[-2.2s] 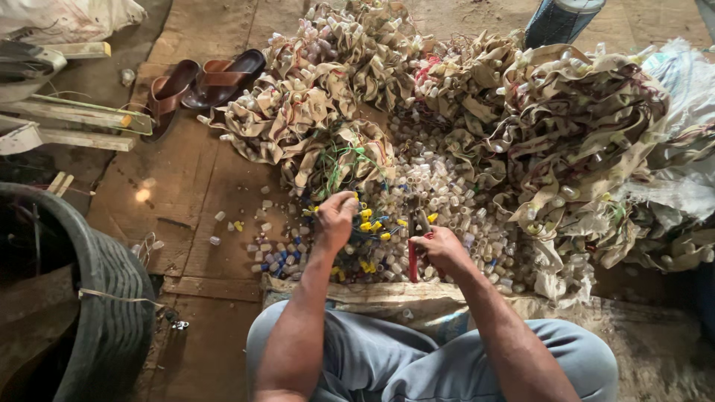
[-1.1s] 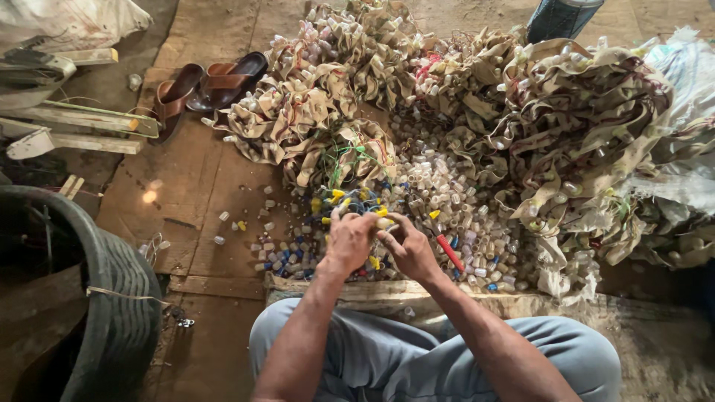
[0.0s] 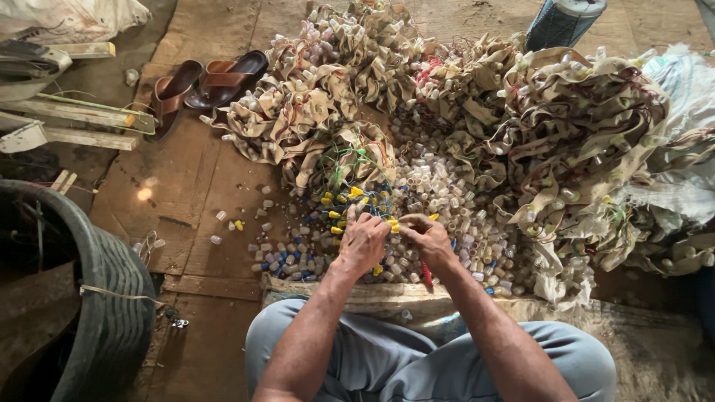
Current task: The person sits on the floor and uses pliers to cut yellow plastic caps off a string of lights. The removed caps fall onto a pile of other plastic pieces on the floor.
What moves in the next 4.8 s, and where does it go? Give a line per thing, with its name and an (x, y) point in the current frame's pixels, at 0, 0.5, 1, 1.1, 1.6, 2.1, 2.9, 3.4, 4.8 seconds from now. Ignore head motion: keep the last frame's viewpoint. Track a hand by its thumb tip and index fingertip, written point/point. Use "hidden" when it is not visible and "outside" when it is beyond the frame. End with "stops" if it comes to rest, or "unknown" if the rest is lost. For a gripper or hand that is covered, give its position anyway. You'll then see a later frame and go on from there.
red-handled pliers: (423, 246) (423, 246) (423, 246) (423, 246) (423, 246) (421, 235) (395, 247) (396, 248) (424, 241)
left hand: (378, 236)/(387, 230) (376, 234)/(383, 232) (374, 232)/(377, 226) (373, 234)/(377, 226) (388, 227)/(386, 224) (379, 218)/(376, 221) (367, 212)/(365, 219) (364, 219)/(366, 224) (358, 254)/(353, 249)
right hand: (402, 229)/(400, 224) (418, 225)/(413, 217) (407, 223)/(404, 224) (407, 224)/(405, 224) (420, 234)/(430, 224) (418, 244)/(413, 252) (393, 259)/(404, 264) (391, 260)/(403, 265) (426, 242)/(436, 238)

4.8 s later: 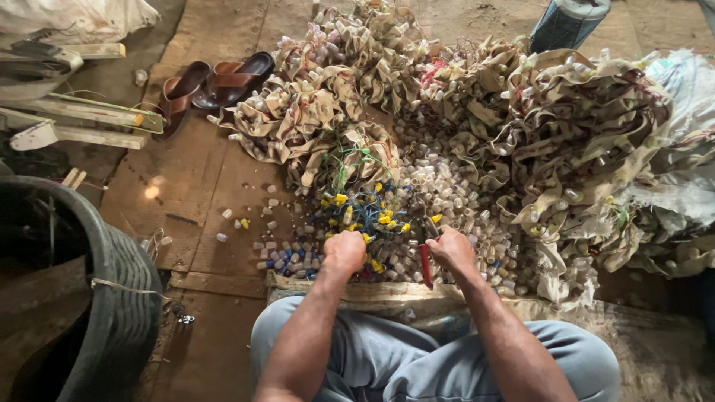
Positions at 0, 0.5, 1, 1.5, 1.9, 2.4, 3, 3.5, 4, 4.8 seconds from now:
left hand: (360, 253)/(355, 248) (361, 209)/(355, 206) (369, 214)/(368, 210) (380, 235)/(390, 217) (381, 233)/(388, 229) (381, 235)/(391, 228) (380, 232)/(386, 231) (385, 239)/(391, 231) (385, 235)/(378, 234) (377, 212)/(379, 212)
right hand: (427, 241)/(437, 237) (391, 237)/(397, 216) (387, 279)/(372, 256) (399, 225)/(399, 233) (401, 227)/(398, 227) (401, 236)/(400, 222) (420, 221)/(416, 214) (401, 228)/(398, 228) (418, 215)/(415, 221) (422, 253)/(434, 248)

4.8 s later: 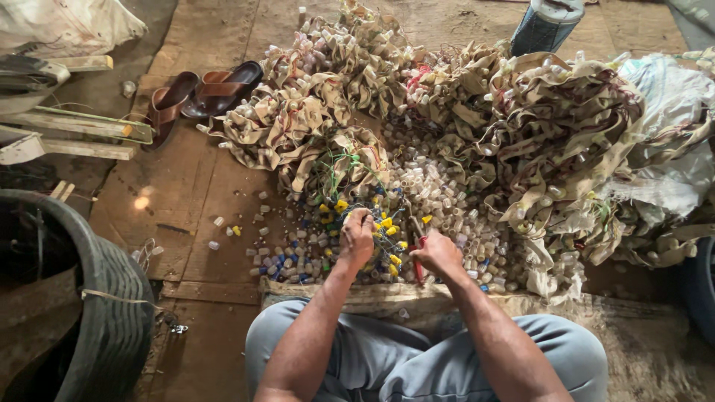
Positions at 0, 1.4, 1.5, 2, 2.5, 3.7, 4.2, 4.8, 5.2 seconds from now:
red-handled pliers: (419, 239) (395, 246) (394, 246) (422, 228) (419, 239) stops
left hand: (369, 215)/(371, 215) (363, 213)/(364, 213) (364, 212)/(365, 211) (365, 214)/(365, 210) (378, 264)/(384, 262) (381, 228)/(375, 229) (374, 230)/(372, 219) (346, 225)/(345, 208) (391, 228)/(391, 224)
right hand: (414, 255)/(426, 250) (390, 258)/(405, 253) (386, 256)/(395, 264) (415, 231)/(422, 247) (421, 233)/(428, 226) (373, 263)/(379, 241) (402, 221)/(399, 223) (440, 218)/(427, 219) (410, 229)/(403, 226)

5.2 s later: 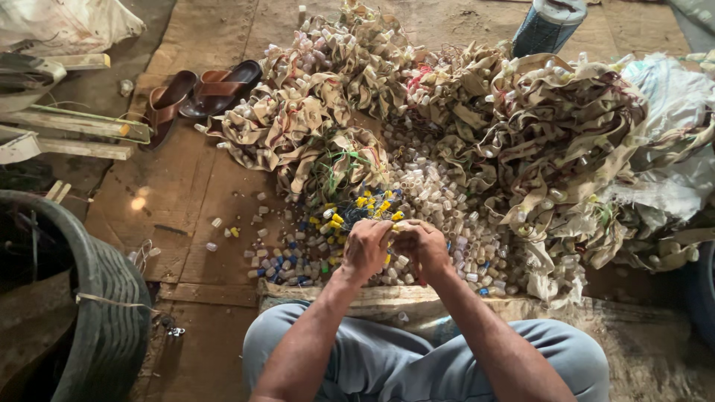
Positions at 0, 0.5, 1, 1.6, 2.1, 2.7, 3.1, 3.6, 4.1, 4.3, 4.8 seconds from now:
red-handled pliers: (419, 246) (419, 246) (419, 246) (419, 246) (419, 246) (417, 242) (419, 238) (396, 246) stops
string of lights with yellow caps: (363, 218) (363, 217) (362, 217) (364, 216) (364, 217) (364, 226) (366, 232) stops
left hand: (391, 228)/(391, 224) (382, 236)/(390, 226) (381, 233)/(387, 227) (386, 229)/(390, 223) (395, 232)/(396, 222) (379, 216)/(379, 213) (364, 212)/(362, 206) (359, 208)/(357, 201) stops
right hand: (410, 229)/(404, 226) (404, 227)/(401, 221) (407, 224)/(402, 225) (404, 222)/(399, 225) (408, 222)/(403, 218) (416, 258)/(437, 245) (412, 244)/(414, 252) (398, 266)/(394, 263) (391, 269)/(390, 272) (389, 267)/(391, 273) (388, 260)/(400, 258)

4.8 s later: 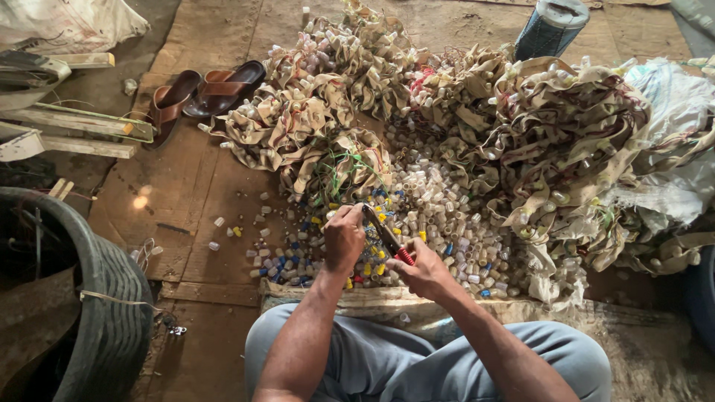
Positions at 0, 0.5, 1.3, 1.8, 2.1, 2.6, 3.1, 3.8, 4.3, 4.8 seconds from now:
red-handled pliers: (397, 249) (420, 232) (418, 246) stops
string of lights with yellow caps: (368, 237) (369, 237) (373, 238) (344, 232) (351, 241) (359, 241) (373, 234) (367, 244) (365, 231) (351, 234)
left hand: (360, 213)/(361, 203) (370, 213)/(368, 206) (367, 212)/(366, 213) (303, 196)/(313, 198) (313, 214)/(328, 215) (347, 244)/(335, 217) (357, 235)/(352, 207) (389, 245)/(384, 217) (348, 235)/(352, 219) (383, 235)/(388, 226)
right hand: (390, 261)/(402, 259) (409, 236)/(412, 247) (413, 251)/(425, 249) (389, 238)/(392, 219) (373, 242)/(379, 218) (392, 229)/(399, 214) (398, 228)/(402, 217) (386, 227)/(386, 230) (409, 225)/(406, 221) (397, 222)/(395, 226)

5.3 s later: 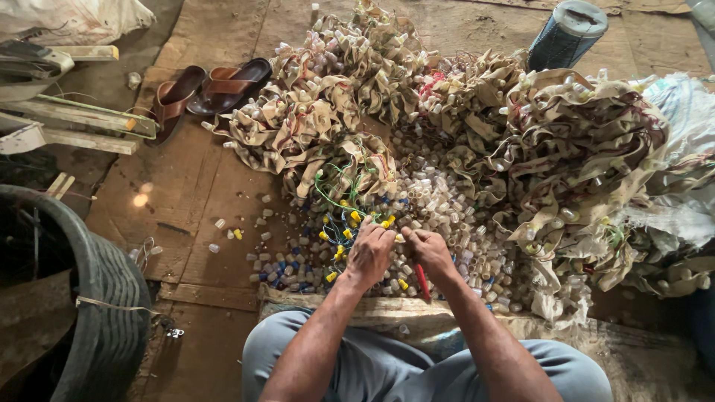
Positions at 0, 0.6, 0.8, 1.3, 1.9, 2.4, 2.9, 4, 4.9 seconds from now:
red-handled pliers: (419, 261) (419, 261) (419, 261) (419, 261) (419, 261) (423, 255) (401, 264) (395, 262) (417, 253)
left hand: (386, 242)/(391, 238) (384, 244)/(391, 233) (388, 241)/(391, 233) (383, 237)/(388, 231) (394, 241)/(392, 236) (391, 235)/(389, 231) (370, 220)/(368, 219) (369, 225)/(371, 218) (370, 233)/(367, 221)
right hand: (403, 230)/(402, 243) (412, 243)/(405, 234) (432, 233)/(431, 217) (408, 233)/(405, 235) (407, 233)/(404, 228) (416, 271)/(422, 270) (401, 274)/(406, 288) (388, 274)/(403, 283) (415, 265)/(416, 265)

